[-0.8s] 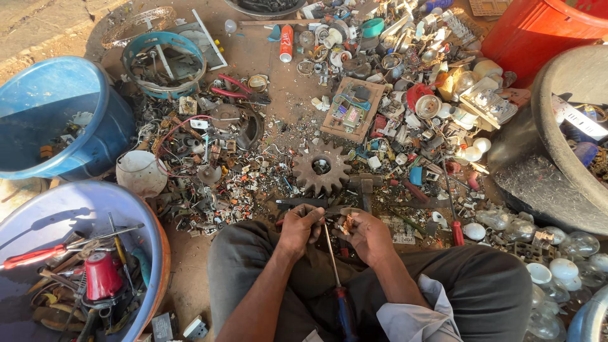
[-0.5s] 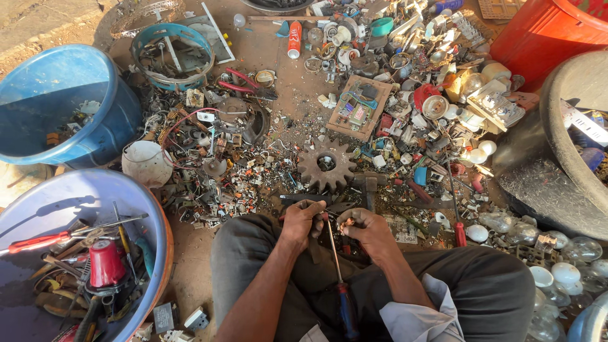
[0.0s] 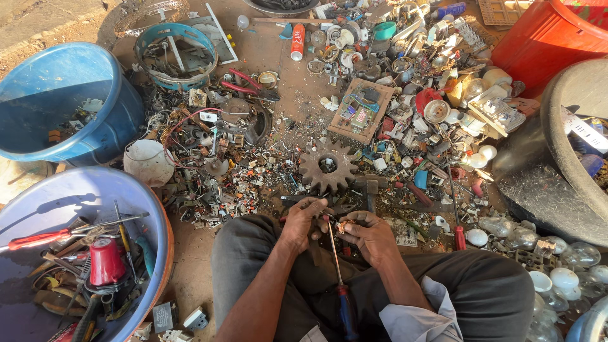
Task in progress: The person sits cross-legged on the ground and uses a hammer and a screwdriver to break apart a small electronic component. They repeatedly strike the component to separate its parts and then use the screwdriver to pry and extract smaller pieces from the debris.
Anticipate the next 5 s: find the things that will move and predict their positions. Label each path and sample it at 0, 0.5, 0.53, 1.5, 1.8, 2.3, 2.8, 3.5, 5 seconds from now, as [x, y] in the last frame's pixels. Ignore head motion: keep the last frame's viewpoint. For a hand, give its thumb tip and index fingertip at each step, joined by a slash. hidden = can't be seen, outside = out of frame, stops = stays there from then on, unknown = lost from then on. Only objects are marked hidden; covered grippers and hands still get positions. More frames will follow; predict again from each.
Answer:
left hand: [323, 203]/[323, 207] [329, 207]/[326, 204] [329, 207]/[326, 205] [325, 204]/[323, 201] [323, 204]/[322, 198] [328, 209]/[324, 199] [328, 209]/[325, 198] [329, 211]/[328, 199] [336, 217]/[336, 206]
right hand: [350, 224]/[350, 218] [339, 235]/[335, 224] [337, 235]/[335, 224] [344, 230]/[340, 224] [348, 237]/[340, 220] [346, 234]/[341, 219] [346, 232]/[340, 219] [350, 227]/[346, 214] [346, 219]/[341, 217]

